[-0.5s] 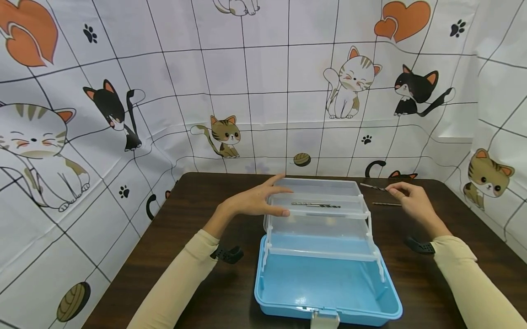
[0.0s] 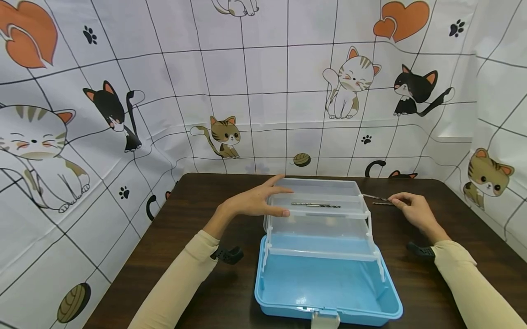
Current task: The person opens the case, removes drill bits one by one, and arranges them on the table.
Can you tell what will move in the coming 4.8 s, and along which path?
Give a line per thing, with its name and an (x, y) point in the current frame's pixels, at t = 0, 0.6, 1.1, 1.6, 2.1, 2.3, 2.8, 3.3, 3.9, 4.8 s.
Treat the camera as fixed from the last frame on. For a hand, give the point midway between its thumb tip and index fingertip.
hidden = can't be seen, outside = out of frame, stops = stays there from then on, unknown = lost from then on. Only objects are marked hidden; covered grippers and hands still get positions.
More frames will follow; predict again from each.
right hand: (387, 198) (386, 201) (385, 203) (385, 203) (386, 203) (386, 203) (386, 204) (387, 204) (382, 192) (345, 187)

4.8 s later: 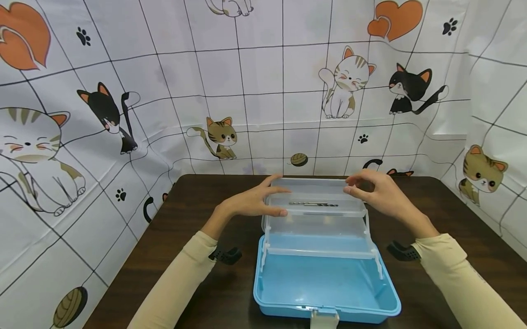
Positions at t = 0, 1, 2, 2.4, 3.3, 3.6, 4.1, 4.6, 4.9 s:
thin black drill bit: (321, 205) (321, 205) (321, 208) (322, 208) (331, 195) (341, 189) (357, 183) (367, 184) (371, 191)
right hand: (342, 186) (331, 205) (330, 208) (331, 205) (341, 192) (351, 187) (367, 182) (375, 185) (378, 190)

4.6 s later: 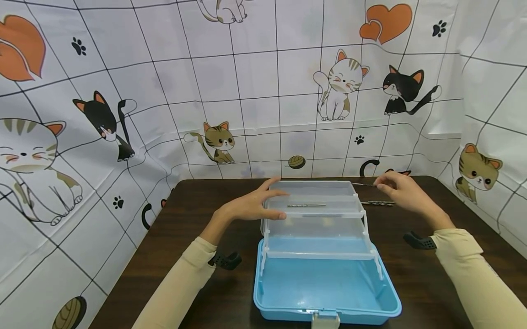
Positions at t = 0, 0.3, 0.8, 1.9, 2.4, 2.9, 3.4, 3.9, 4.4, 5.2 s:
thin black drill bit: (364, 185) (368, 191) (373, 202) (373, 203) (374, 203) (374, 203) (373, 203) hidden hidden hidden
right hand: (372, 185) (376, 191) (380, 204) (380, 206) (381, 204) (381, 204) (376, 198) (367, 186) (357, 183) (336, 206)

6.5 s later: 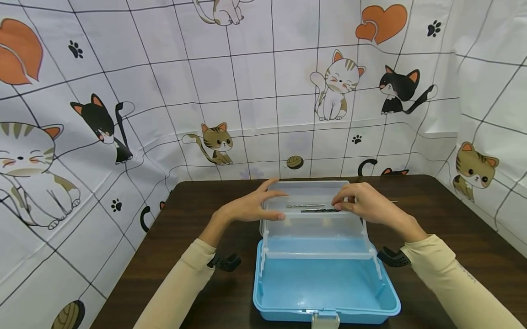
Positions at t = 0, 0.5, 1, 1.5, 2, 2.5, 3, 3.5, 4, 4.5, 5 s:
black drill bit with silver shank: (323, 210) (322, 208) (324, 208) (325, 205) (332, 196) (346, 184) (361, 182) (369, 194) (372, 202) stops
right hand: (331, 206) (330, 205) (335, 208) (335, 204) (341, 193) (356, 184) (369, 182) (376, 194) (379, 203) stops

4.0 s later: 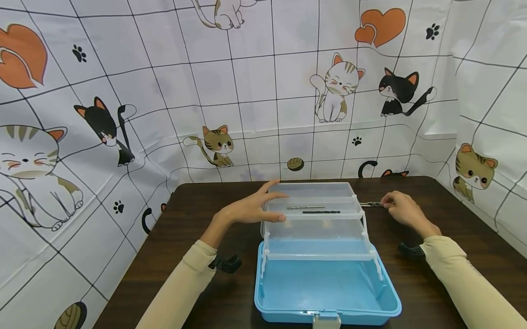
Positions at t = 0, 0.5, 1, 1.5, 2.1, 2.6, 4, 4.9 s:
thick black drill bit: (321, 212) (321, 212) (321, 212) (321, 212) (321, 212) (321, 212) (321, 211) (326, 202)
right hand: (379, 204) (379, 205) (378, 206) (377, 205) (366, 188) (343, 189) (330, 210) (335, 199)

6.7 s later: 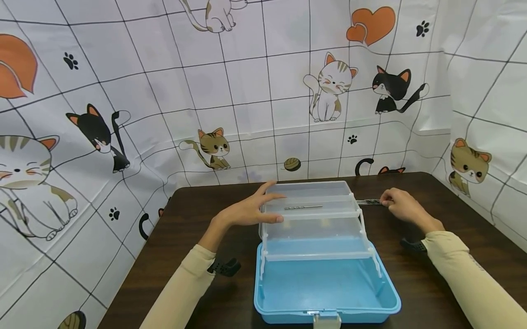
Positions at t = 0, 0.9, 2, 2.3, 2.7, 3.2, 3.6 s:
right hand: (379, 202) (377, 204) (341, 183) (322, 198) (316, 206) (315, 209) (312, 210)

